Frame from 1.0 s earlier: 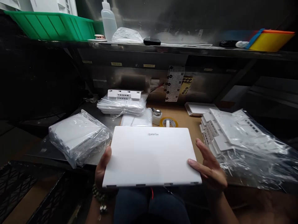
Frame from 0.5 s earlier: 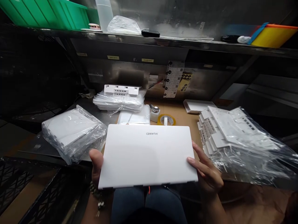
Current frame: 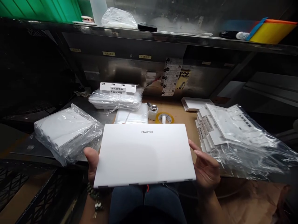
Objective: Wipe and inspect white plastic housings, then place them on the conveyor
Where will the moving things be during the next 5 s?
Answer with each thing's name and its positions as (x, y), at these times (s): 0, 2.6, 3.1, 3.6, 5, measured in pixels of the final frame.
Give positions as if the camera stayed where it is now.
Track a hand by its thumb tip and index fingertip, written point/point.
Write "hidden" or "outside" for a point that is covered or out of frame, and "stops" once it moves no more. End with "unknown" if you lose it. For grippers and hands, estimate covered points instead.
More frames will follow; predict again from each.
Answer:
white Huawei plastic housing: (145, 154) (133, 154) (133, 152) (134, 152) (86, 150)
small white wiping pad: (163, 119) (163, 119) (163, 119) (163, 119) (163, 111)
right hand: (187, 160)/(195, 153) (179, 165)/(177, 150) (176, 159)/(172, 147) (174, 159)/(170, 148) (163, 113)/(165, 112)

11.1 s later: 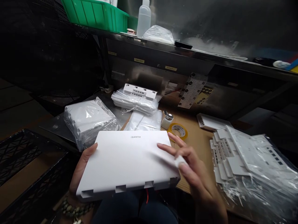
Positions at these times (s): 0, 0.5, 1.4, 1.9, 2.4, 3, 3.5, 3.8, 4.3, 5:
white Huawei plastic housing: (130, 162) (128, 161) (142, 146) (158, 148) (145, 136) (144, 141) (142, 138) (143, 141) (130, 144) (127, 148)
small white wiping pad: (179, 162) (163, 156) (193, 151) (202, 159) hidden hidden hidden hidden (189, 150) (183, 146)
left hand: (98, 145)/(107, 144) (99, 146)/(115, 145) (114, 139)/(115, 136) (105, 136)/(125, 137) (123, 131)/(134, 129) (133, 131)/(130, 121) (132, 131)/(127, 121) (133, 131)/(128, 121) (107, 132)/(112, 130) (106, 143)/(112, 134)
right hand: (178, 163)/(174, 161) (161, 160)/(154, 149) (182, 147)/(179, 150) (189, 156)/(187, 153) unknown

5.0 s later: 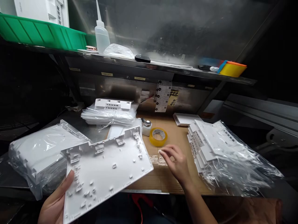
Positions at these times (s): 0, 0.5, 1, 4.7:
white Huawei plastic housing: (106, 171) (115, 179) (126, 173) (124, 210)
small white wiping pad: (161, 151) (152, 139) (152, 138) (158, 136)
left hand: (75, 175)/(84, 161) (81, 186)/(83, 168) (113, 169)/(104, 152) (104, 179)/(112, 175)
right hand: (162, 153)/(160, 152) (155, 140)/(153, 137) (154, 140)/(152, 138) (160, 197)/(148, 193)

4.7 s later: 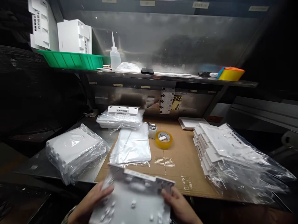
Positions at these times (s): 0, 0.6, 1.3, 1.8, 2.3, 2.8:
white Huawei plastic housing: (133, 199) (186, 173) (181, 174) (174, 178) (136, 193) (183, 174)
left hand: (117, 172)/(123, 171) (130, 155)/(127, 152) (131, 150)/(129, 148) (131, 150)/(128, 150) (145, 160)/(144, 160) (137, 157)/(147, 145)
right hand: (164, 189)/(154, 188) (211, 174)/(202, 170) (201, 175)/(194, 172) (195, 179)/(189, 174) (167, 170)/(156, 170) (199, 180)/(201, 177)

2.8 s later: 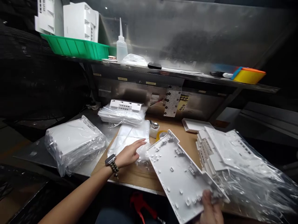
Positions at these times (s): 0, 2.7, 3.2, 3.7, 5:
white Huawei plastic housing: (182, 177) (232, 152) stops
white plastic housing with ports: hidden hidden outside (147, 157) (138, 158)
clear plastic bag: (135, 146) (242, 163) stops

